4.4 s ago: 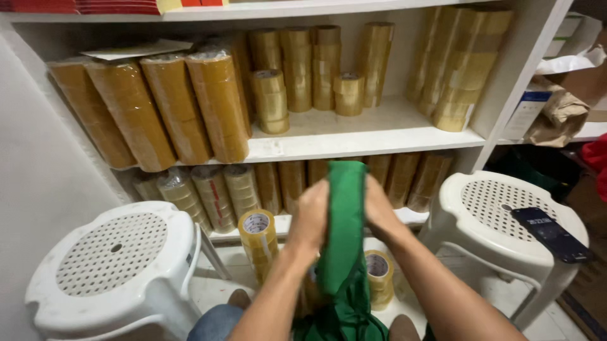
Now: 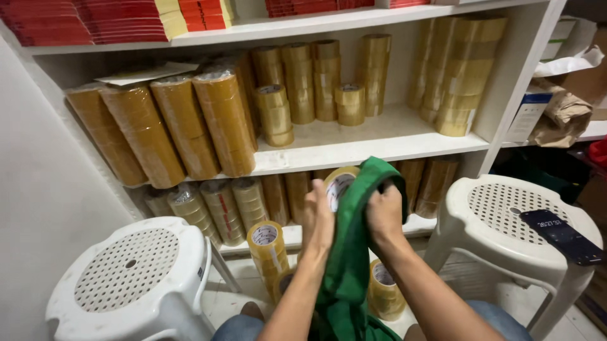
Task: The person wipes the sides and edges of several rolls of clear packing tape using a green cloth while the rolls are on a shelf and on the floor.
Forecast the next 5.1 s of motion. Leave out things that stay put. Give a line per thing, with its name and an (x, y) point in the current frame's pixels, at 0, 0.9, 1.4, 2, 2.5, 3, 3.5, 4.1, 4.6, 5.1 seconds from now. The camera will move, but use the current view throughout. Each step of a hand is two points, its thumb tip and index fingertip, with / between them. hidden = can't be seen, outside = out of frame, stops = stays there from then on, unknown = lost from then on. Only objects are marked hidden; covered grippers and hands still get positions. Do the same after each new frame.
green cloth: (348, 251) (350, 242) (357, 252) (357, 264) (347, 248) (364, 261) (359, 241) (365, 265) (361, 248) (369, 254)
roll of clear packing tape: (343, 192) (342, 180) (339, 194) (338, 188) (337, 183) (340, 208) (360, 173) (356, 174) (352, 175) (345, 190)
left hand: (319, 186)/(338, 217) (327, 190)/(319, 181) (327, 196)/(314, 188) (333, 201)/(339, 201) (314, 194)/(320, 191) (335, 199)/(343, 203) (339, 198)/(335, 191) (345, 199)/(348, 192) (348, 203)/(342, 192) (343, 196)/(332, 185)
right hand: (366, 188)/(361, 182) (334, 208)/(330, 207) (351, 190)/(341, 186) (342, 201)/(331, 202) (362, 179)/(356, 167) (354, 202)/(340, 198) (386, 164)/(372, 163) (347, 204)/(335, 205) (383, 172)/(373, 166) (364, 185)/(350, 177)

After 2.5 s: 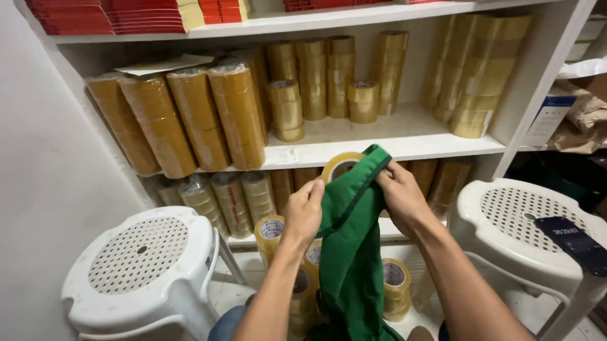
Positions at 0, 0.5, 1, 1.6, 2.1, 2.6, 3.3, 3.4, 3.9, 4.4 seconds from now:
green cloth: (352, 242) (369, 255) (365, 235) (370, 259) (367, 242) (374, 247) (378, 253) (375, 240) (375, 248) (378, 245)
roll of clear packing tape: (345, 176) (347, 201) (369, 168) (364, 168) (360, 169) (353, 183) (353, 188) (360, 173) (355, 181) (353, 177)
left hand: (322, 186)/(328, 184) (342, 192)/(351, 197) (346, 191)/(343, 185) (353, 193)/(356, 186) (355, 196)/(349, 186) (350, 190)/(340, 178) (366, 196)/(351, 176) (348, 185)/(340, 182) (348, 195)/(350, 206) (341, 186)/(330, 180)
right hand: (370, 174)/(364, 162) (362, 195)/(347, 192) (395, 160)/(381, 158) (354, 198)/(342, 198) (392, 167)/(382, 161) (373, 179)/(359, 170) (366, 190)/(352, 177) (381, 167)/(375, 156) (372, 177)/(365, 161) (379, 166)/(365, 156)

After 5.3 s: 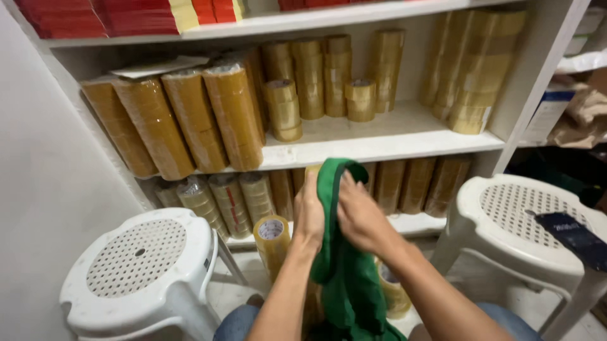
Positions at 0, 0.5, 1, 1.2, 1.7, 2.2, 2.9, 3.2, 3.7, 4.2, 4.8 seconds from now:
green cloth: (347, 260) (348, 259) (350, 263) (351, 257) (347, 265) (342, 270) (348, 257) (338, 265) (339, 259) (334, 282) (331, 272)
roll of clear packing tape: (316, 182) (324, 185) (329, 185) (331, 185) (321, 179) (318, 175) (336, 180) (316, 177) (316, 181) (332, 204) (333, 188)
left hand: (318, 176)/(338, 190) (330, 191)/(336, 203) (316, 176)/(333, 193) (329, 183)/(342, 198) (315, 181)/(334, 196) (298, 178)/(323, 186) (330, 176)/(346, 189) (299, 176)/(313, 179) (301, 173)/(314, 184) (331, 188)/(321, 189) (317, 176)/(305, 172)
right hand: (340, 211)/(323, 189) (347, 196)/(336, 178) (336, 206)/(323, 188) (354, 187)/(342, 179) (338, 196)/(336, 175) (322, 205)/(322, 173) (353, 177)/(351, 156) (326, 207)/(323, 179) (331, 197)/(331, 179) (323, 260)/(327, 249) (329, 241)/(326, 241)

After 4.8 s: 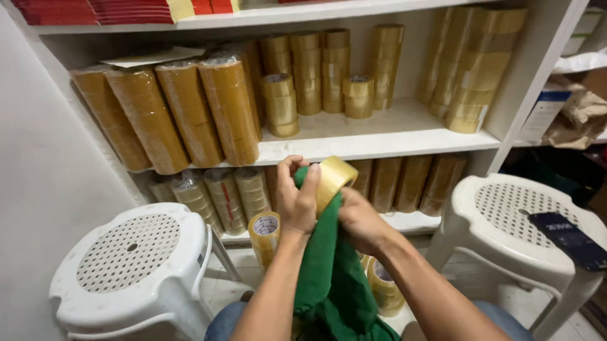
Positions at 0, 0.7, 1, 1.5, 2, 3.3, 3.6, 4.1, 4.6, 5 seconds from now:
green cloth: (328, 265) (359, 259) (353, 258) (341, 257) (337, 255) (357, 244) (361, 258) stops
roll of clear packing tape: (332, 182) (345, 169) (333, 168) (308, 164) (314, 157) (375, 157) (350, 166) (350, 161) (356, 156) (348, 158)
left hand: (316, 169)/(304, 165) (340, 155)/(338, 163) (316, 151)/(323, 152) (279, 157)/(298, 154) (287, 157)/(298, 151) (332, 170)/(319, 176) (322, 162)/(311, 164) (335, 172)/(319, 167) (322, 173)/(315, 179) (317, 169)/(325, 191)
right hand: (327, 234)/(324, 235) (338, 192)/(335, 186) (336, 198)/(330, 183) (330, 198)/(335, 195) (333, 203)/(334, 198) (365, 193)/(361, 163) (334, 201)/(325, 182) (338, 200)/(334, 184) (383, 153)/(360, 142) (390, 152)/(340, 148)

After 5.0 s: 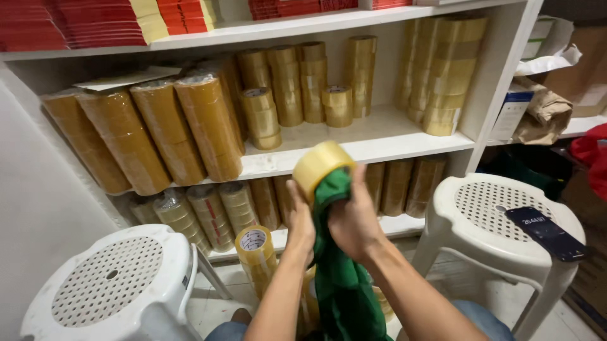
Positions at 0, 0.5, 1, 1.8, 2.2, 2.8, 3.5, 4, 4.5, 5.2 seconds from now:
roll of clear packing tape: (323, 170) (337, 161) (338, 157) (338, 165) (337, 163) (345, 172) (340, 176) (346, 174) (349, 173) (328, 170)
left hand: (294, 183)/(305, 203) (311, 188)/(298, 194) (319, 200)/(317, 207) (316, 185)/(315, 193) (326, 175)/(327, 201) (304, 179)/(302, 186) (307, 181)/(296, 191) (334, 205)/(305, 191) (314, 191)/(303, 201) (316, 179)/(301, 183)
right hand: (362, 162)/(315, 161) (392, 159)/(338, 150) (393, 156)/(346, 148) (370, 156)/(345, 153) (380, 153)/(341, 150) (380, 158)/(347, 161) (377, 161)/(343, 158) (387, 165)/(357, 163) (393, 158)/(354, 157) (375, 158)/(333, 156)

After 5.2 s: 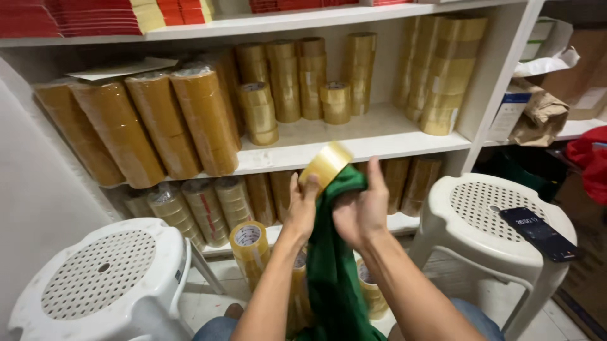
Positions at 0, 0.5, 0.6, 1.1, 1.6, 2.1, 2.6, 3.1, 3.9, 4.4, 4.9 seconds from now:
green cloth: (331, 254) (333, 258) (335, 257) (340, 260) (337, 264) (337, 263) (332, 254) (333, 255) (332, 257) (339, 263) (340, 263)
roll of clear packing tape: (326, 168) (344, 165) (351, 162) (339, 178) (329, 182) (332, 173) (331, 161) (340, 160) (345, 166) (337, 178) (329, 172)
left hand: (314, 177)/(299, 181) (316, 185)/(299, 181) (312, 188)/(302, 194) (309, 176)/(309, 194) (312, 178)/(309, 190) (320, 183)/(295, 180) (318, 191)/(310, 191) (321, 198)/(323, 211) (319, 185)/(319, 204) (316, 161)/(322, 189) (315, 166)/(308, 184)
right hand: (373, 157)/(332, 154) (381, 158)/(356, 152) (384, 152)/(362, 145) (365, 160)/(338, 163) (354, 165)/(326, 173) (364, 150)/(329, 154) (390, 153)/(345, 151) (397, 153)/(349, 148) (390, 155)/(354, 150) (374, 161)/(332, 165) (374, 160)/(326, 160)

